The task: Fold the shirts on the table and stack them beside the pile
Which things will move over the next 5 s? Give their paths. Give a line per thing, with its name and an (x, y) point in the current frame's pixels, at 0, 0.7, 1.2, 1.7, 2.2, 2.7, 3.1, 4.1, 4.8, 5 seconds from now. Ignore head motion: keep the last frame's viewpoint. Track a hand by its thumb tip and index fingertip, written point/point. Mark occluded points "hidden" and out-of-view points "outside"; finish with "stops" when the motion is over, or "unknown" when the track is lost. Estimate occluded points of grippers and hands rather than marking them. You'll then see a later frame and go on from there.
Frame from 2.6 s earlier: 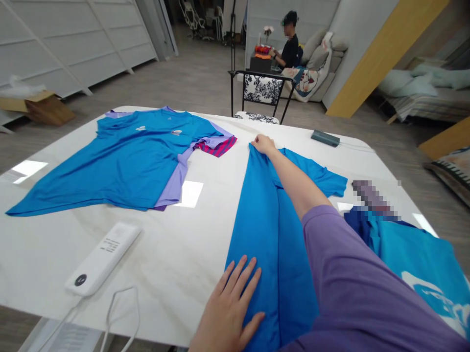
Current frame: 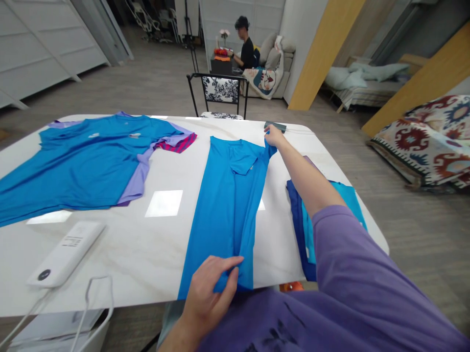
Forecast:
blue T-shirt: (229, 210) (216, 206) (225, 208) (224, 200) (222, 209) (215, 220) (213, 235) (219, 224) (224, 220) (225, 224)
left hand: (233, 271)/(244, 260) (221, 264)/(228, 243) (210, 219)/(217, 200) (212, 166)/(214, 165) (225, 187)/(226, 173) (188, 297)/(196, 272) (178, 303)/(199, 288) (207, 179)/(199, 167) (207, 185)/(197, 183) (210, 182)/(206, 179)
right hand: (266, 137)/(265, 133) (247, 139)/(245, 138) (242, 141)/(242, 140) (248, 143)/(247, 144) (226, 155)/(225, 145) (226, 288)/(217, 258) (247, 297)/(227, 287) (235, 177)/(241, 164) (243, 188)/(253, 184) (244, 184)/(245, 180)

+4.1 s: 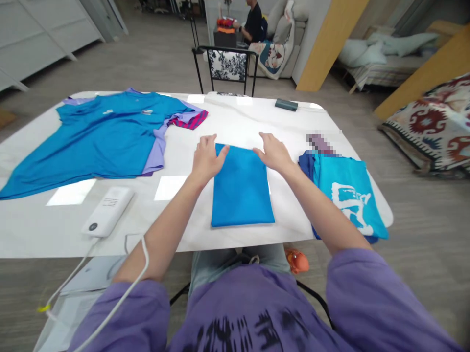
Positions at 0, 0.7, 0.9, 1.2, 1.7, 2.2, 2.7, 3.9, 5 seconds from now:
blue T-shirt: (242, 186) (241, 189) (239, 189) (254, 165) (361, 184) (334, 190) (351, 191) stops
blue T-shirt with chest logos: (99, 137) (99, 137) (99, 137) (99, 137) (99, 137) (99, 137) (99, 137) (88, 138) (222, 169)
left hand: (228, 148)/(218, 137) (224, 158)/(213, 156) (228, 154)/(223, 151) (251, 134)/(230, 121) (405, 111)/(376, 96) (357, 227)/(357, 199) (217, 171)/(211, 161) (109, 154)/(112, 152) (183, 210)/(187, 199)
right hand: (253, 147)/(258, 135) (257, 161)/(266, 159) (259, 156)/(260, 153) (302, 142)/(301, 138) outside/(455, 134) (358, 192)/(357, 179) unknown

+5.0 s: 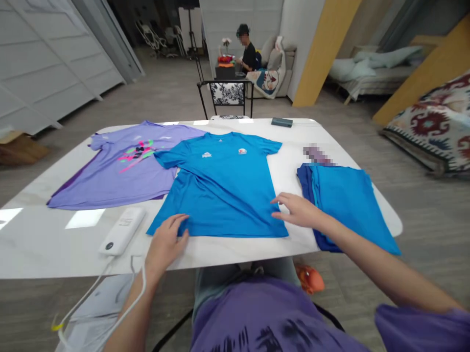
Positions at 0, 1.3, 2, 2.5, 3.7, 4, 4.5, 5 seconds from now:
blue T-shirt with chest logos: (224, 186) (234, 203) (231, 187) (232, 195) (233, 203) (234, 203) (242, 201) (244, 205)
left hand: (189, 227)/(192, 217) (193, 154)/(183, 150) (190, 230)/(185, 225) (168, 252)/(165, 245) (164, 283)/(165, 261) (183, 176)/(186, 169) (208, 157)/(206, 150) (227, 144)/(226, 139)
right hand: (274, 211)/(270, 203) (266, 151)/(273, 146) (286, 228)/(287, 223) (297, 252)/(298, 244) (300, 246)/(294, 238) (268, 164)/(267, 158) (272, 152)/(280, 148) (252, 144)/(257, 139)

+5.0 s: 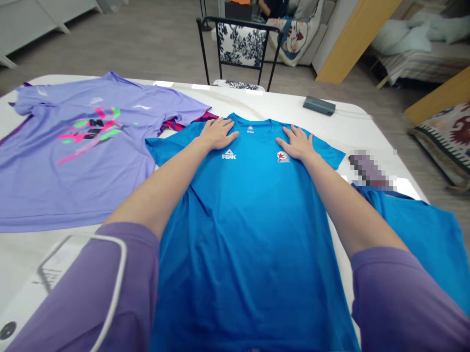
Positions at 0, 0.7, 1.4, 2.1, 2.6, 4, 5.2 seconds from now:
blue T-shirt with chest logos: (253, 230) (250, 231) (226, 238) (217, 231) (271, 234) (263, 223) (256, 223)
left hand: (237, 133)/(236, 123) (188, 152)/(180, 137) (114, 306)/(126, 307) (114, 339)/(119, 339) outside (228, 300)/(217, 263) outside/(329, 329)
right hand: (276, 139)/(283, 129) (280, 144)/(286, 135) (151, 144)/(165, 139) (150, 118)/(156, 119) (269, 90)/(265, 102) (227, 118)/(233, 117) (318, 149)/(327, 145)

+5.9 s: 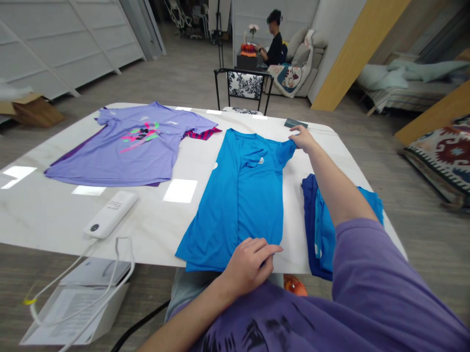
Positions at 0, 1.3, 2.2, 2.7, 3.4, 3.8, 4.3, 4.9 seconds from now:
blue T-shirt with chest logos: (241, 196) (232, 198) (229, 196) (227, 200) (223, 220) (211, 246) (232, 196) (233, 195)
left hand: (269, 256)/(280, 253) (218, 231)/(215, 236) (219, 246)/(219, 235) (203, 267)/(203, 235) (177, 287)/(194, 283) (166, 291)/(178, 286) (222, 171)/(217, 159) (217, 164)/(207, 164)
right hand: (288, 139)/(290, 131) (253, 135)/(256, 133) (239, 152)/(244, 142) (228, 159)/(233, 154) (253, 289)/(238, 283) (261, 292)/(252, 283) (244, 168)/(250, 157) (251, 170)/(261, 171)

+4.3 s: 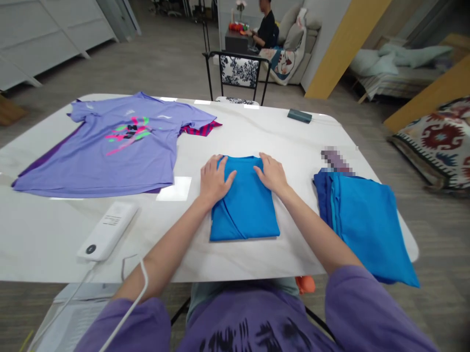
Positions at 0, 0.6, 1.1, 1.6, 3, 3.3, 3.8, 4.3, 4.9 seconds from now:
left hand: (233, 172)/(226, 158) (225, 163)/(212, 164) (219, 215)/(212, 215) (209, 234)/(206, 236) (209, 216)/(206, 221) (217, 196)/(214, 197) (212, 189)/(212, 187) (221, 177)/(217, 178) (222, 161)/(221, 160)
right hand: (256, 167)/(260, 154) (262, 167)/(271, 168) (267, 210)/(269, 204) (277, 222)/(276, 221) (265, 204)/(266, 203) (254, 182)/(258, 179) (261, 173)/(263, 174) (268, 166)/(268, 167) (265, 165)/(266, 162)

